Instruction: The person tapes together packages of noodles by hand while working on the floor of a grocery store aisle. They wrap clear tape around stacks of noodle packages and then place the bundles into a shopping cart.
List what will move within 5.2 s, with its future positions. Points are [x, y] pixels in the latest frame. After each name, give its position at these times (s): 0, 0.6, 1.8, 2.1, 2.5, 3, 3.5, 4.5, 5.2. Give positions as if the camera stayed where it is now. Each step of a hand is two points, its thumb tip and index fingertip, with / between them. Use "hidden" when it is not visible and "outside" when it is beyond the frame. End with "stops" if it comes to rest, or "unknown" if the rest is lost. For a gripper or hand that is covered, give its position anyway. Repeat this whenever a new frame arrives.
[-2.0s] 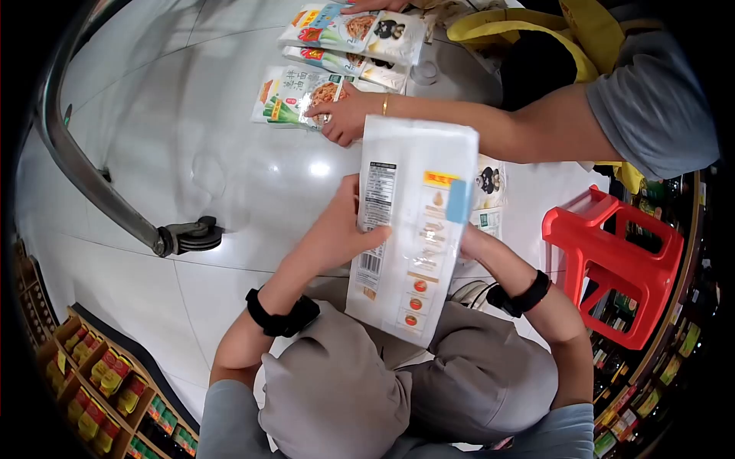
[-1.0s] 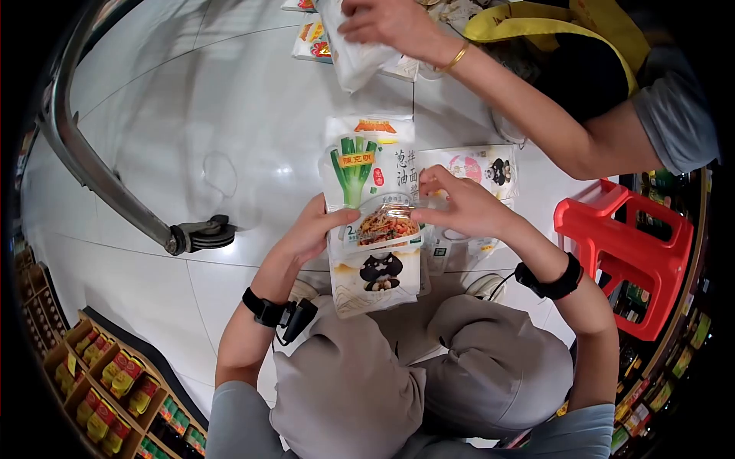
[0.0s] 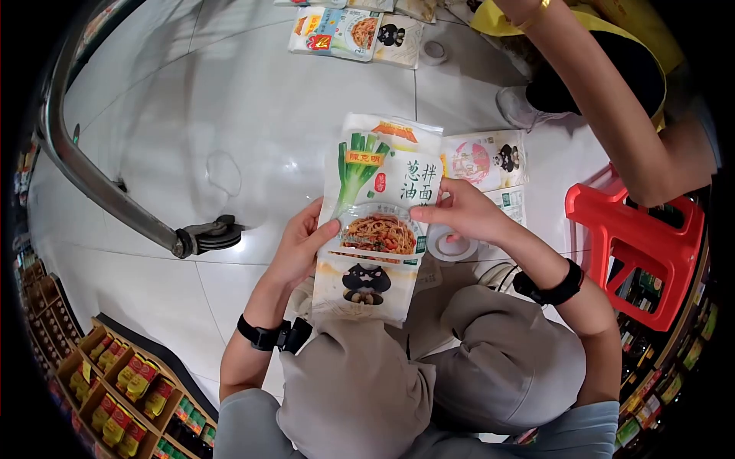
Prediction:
white noodle package bundled with sauce pouch: [379, 218] [377, 216] [401, 185] [405, 186] [419, 186] [488, 226] [482, 226] [469, 207] [391, 171]
roll of clear tape: [451, 242] [446, 248] [431, 192] [434, 197] [424, 191] [409, 182] hidden hidden [470, 180]
left hand: [339, 218]/[343, 196] [341, 186]/[349, 191] [430, 181]/[448, 177] [430, 187]/[445, 203] [453, 170]/[457, 188] [439, 186]/[423, 138] [437, 191]/[425, 149] [498, 258]/[501, 190] [356, 184]/[359, 151]
right hand: [415, 210]/[418, 201] [422, 220]/[422, 207] [408, 178]/[400, 179] [406, 185]/[394, 192] [422, 177]/[400, 158] [435, 182]/[418, 158] [474, 169]/[433, 168] [469, 163]/[449, 163] [455, 182]/[448, 178]

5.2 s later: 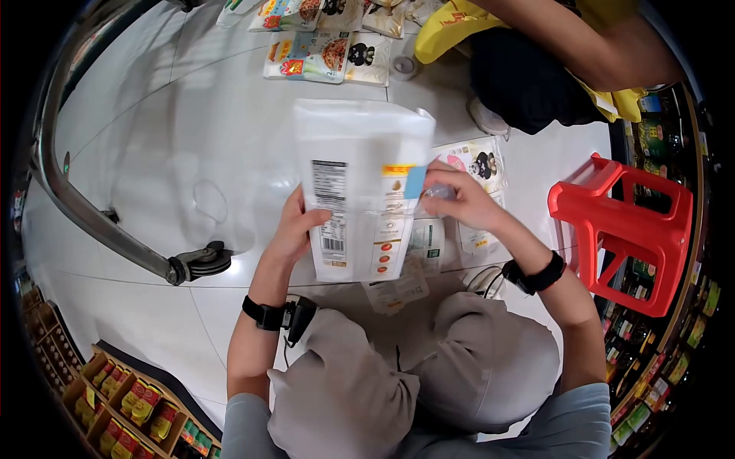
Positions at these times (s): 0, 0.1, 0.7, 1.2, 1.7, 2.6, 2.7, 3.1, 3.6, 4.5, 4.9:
white noodle package bundled with sauce pouch: [362, 193] [353, 191] [340, 214] [381, 230] [372, 244] [366, 229] [363, 224] [365, 225] [365, 229] [406, 226] [385, 208]
roll of clear tape: [439, 195] [443, 191] [470, 187] [437, 237] [416, 266] [418, 247] [413, 247] [417, 248] [435, 241] stops
left hand: [329, 208]/[331, 176] [315, 208]/[328, 176] [291, 203]/[338, 174] [345, 208]/[375, 204] [340, 216]/[333, 207] [342, 224]/[331, 216] [339, 221]/[330, 217] [331, 219]/[330, 218] [346, 215]/[345, 208] [354, 204]/[393, 206] [371, 207]/[365, 197]
right hand: [424, 198]/[418, 195] [430, 197]/[422, 197] [442, 207]/[439, 191] [399, 228]/[375, 212] [386, 236]/[382, 232] [394, 226]/[389, 220] [389, 225]/[384, 216] [390, 228]/[384, 211] [408, 230]/[406, 224] [387, 192]/[367, 184] [403, 212]/[398, 199]

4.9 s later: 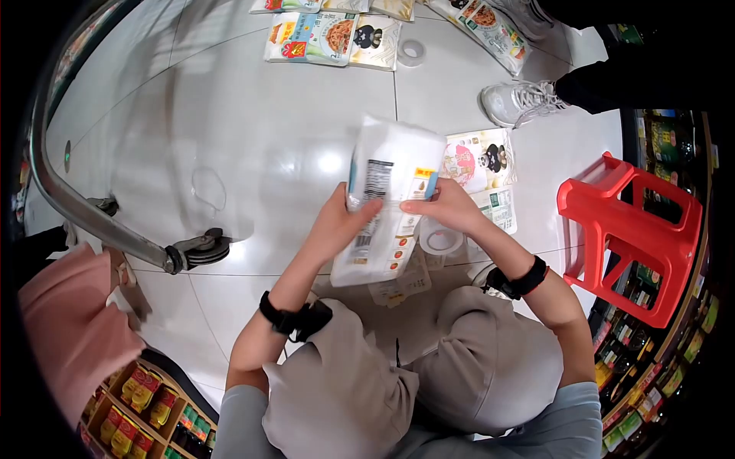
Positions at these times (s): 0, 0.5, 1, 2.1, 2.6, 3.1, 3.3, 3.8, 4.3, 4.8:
white noodle package bundled with sauce pouch: [388, 201] [360, 206] [376, 230] [345, 213] [329, 217] [384, 232] [384, 219] [337, 192] [336, 203] [354, 215]
roll of clear tape: [441, 238] [463, 222] [419, 240] [420, 226] [421, 221] [424, 206] [425, 199] [429, 178] [417, 198] [426, 223]
left hand: [373, 199]/[367, 188] [343, 192]/[346, 188] [352, 203]/[381, 205] [337, 208]/[333, 194] [299, 209]/[305, 192] [342, 228]/[350, 195] [355, 210]/[363, 180] [311, 184]/[316, 167] [310, 199]/[315, 175] [319, 200]/[327, 176]
right hand: [406, 206]/[403, 191] [441, 212]/[437, 207] [400, 223]/[381, 200] [398, 205]/[405, 216] [399, 194]/[410, 211] [381, 198]/[369, 189] [379, 214]/[369, 199] [412, 173]/[393, 158] [392, 178]/[395, 177] [399, 189]/[391, 203]

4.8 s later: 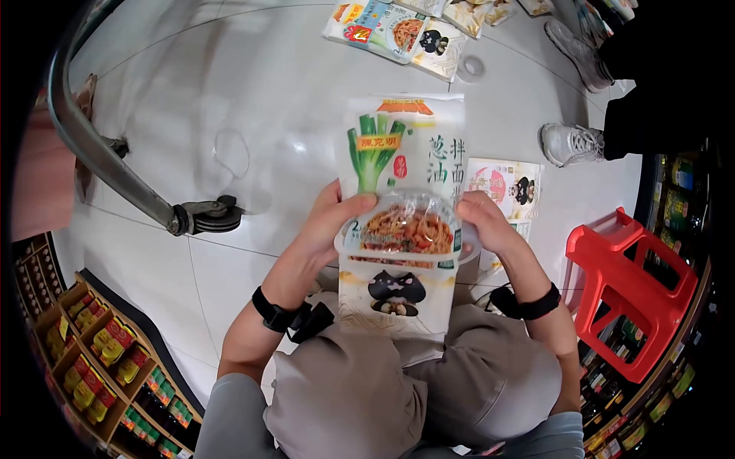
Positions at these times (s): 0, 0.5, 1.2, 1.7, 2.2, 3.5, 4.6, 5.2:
white noodle package bundled with sauce pouch: [402, 220] [407, 208] [416, 201] [397, 168] [357, 180] [309, 114] [307, 120] [307, 120]
roll of clear tape: [469, 243] [466, 238] [461, 239] [454, 206] [418, 214] [512, 253] hidden hidden
scallion sauce pouch: [434, 295] [434, 295] [434, 295] [434, 295] [434, 295] [434, 295] [410, 285] [398, 305]
scallion sauce pouch: [448, 254] [448, 254] [448, 254] [448, 254] [448, 254] [448, 254] [448, 254] [433, 269]
left hand: [375, 197]/[383, 174] [376, 173]/[393, 172] [377, 201]/[372, 188] [348, 161]/[350, 150] [329, 181]/[327, 157] [293, 117]/[284, 131] [376, 257]/[378, 241] [374, 293]/[356, 278]
right hand: [452, 205]/[437, 215] [452, 208]/[431, 203] [463, 195]/[440, 194] [450, 151]/[432, 154] [403, 162]/[390, 173] [506, 237]/[499, 224] [493, 247]/[491, 233] [449, 250]/[445, 225]

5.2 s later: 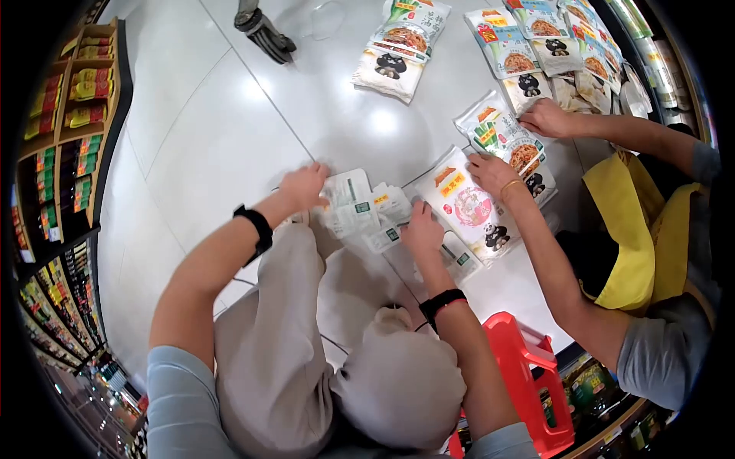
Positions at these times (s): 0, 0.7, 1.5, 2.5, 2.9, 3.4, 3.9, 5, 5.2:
roll of clear tape: hidden hidden [434, 274] [475, 241] [477, 254] [479, 269] [481, 283] [428, 243] [428, 244]
white noodle package with pink circle and panda: [469, 207] [469, 207] [469, 207] [469, 207] [416, 186] stops
scallion sauce pouch: [345, 203] [337, 188] [400, 253] [464, 197] [416, 192] [422, 185] [422, 158] [424, 184] [422, 185]
scallion sauce pouch: [388, 215] [401, 171] [397, 295] [464, 161] [444, 168] [460, 209] stops
scallion sauce pouch: [457, 257] [457, 257] [457, 257] [457, 257] [457, 257] [387, 280] [479, 240] [497, 232] [497, 232]
left hand: [324, 199]/[323, 175] [318, 204]/[332, 205] [370, 267]/[372, 274] [431, 187]/[423, 188] [404, 167]/[392, 154] [403, 164]/[396, 152] [399, 142]/[392, 129] [413, 187]/[431, 161] [408, 208]/[432, 186]
right hand: [405, 226]/[420, 204] [447, 220]/[449, 193] [418, 233]/[400, 236] [476, 214]/[483, 217] [421, 232]/[440, 226] [408, 276]/[408, 263] [477, 263]/[490, 260] [430, 220]/[431, 215] [429, 216]/[428, 212]

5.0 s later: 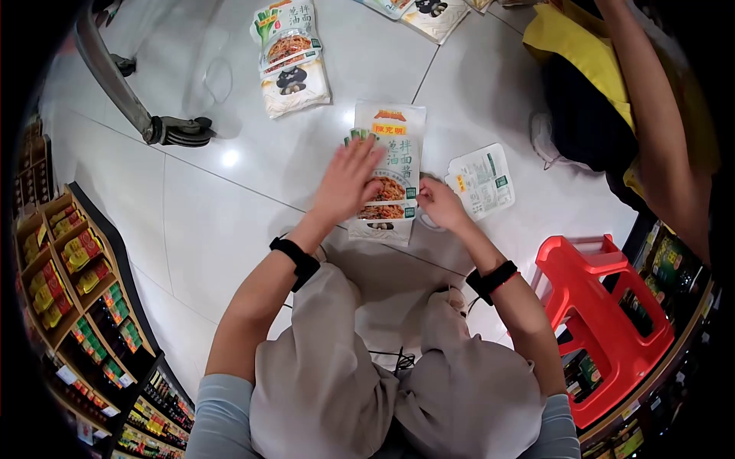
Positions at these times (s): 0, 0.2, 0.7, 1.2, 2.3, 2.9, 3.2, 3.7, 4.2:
roll of clear tape: [431, 218] [431, 219] [430, 229] [444, 203] [430, 216] [426, 274] [451, 271] [469, 198] [461, 181]
scallion sauce pouch: [387, 212] [387, 212] [368, 221] [389, 203] hidden [384, 204] stops
left hand: [377, 178]/[376, 143] [388, 199]/[396, 165] [354, 181]/[349, 172] [358, 167]/[348, 164] [425, 217]/[412, 191] [355, 217]/[350, 217] [313, 203]/[307, 205] [303, 166]/[309, 169] [279, 165]/[287, 161]
right hand: [420, 195]/[417, 189] [415, 192]/[414, 188] [416, 204]/[409, 189] [422, 178]/[420, 170] [438, 232]/[429, 153] [410, 275]/[400, 271] [440, 267]/[432, 266] [457, 195]/[458, 201] [456, 174]/[460, 180]

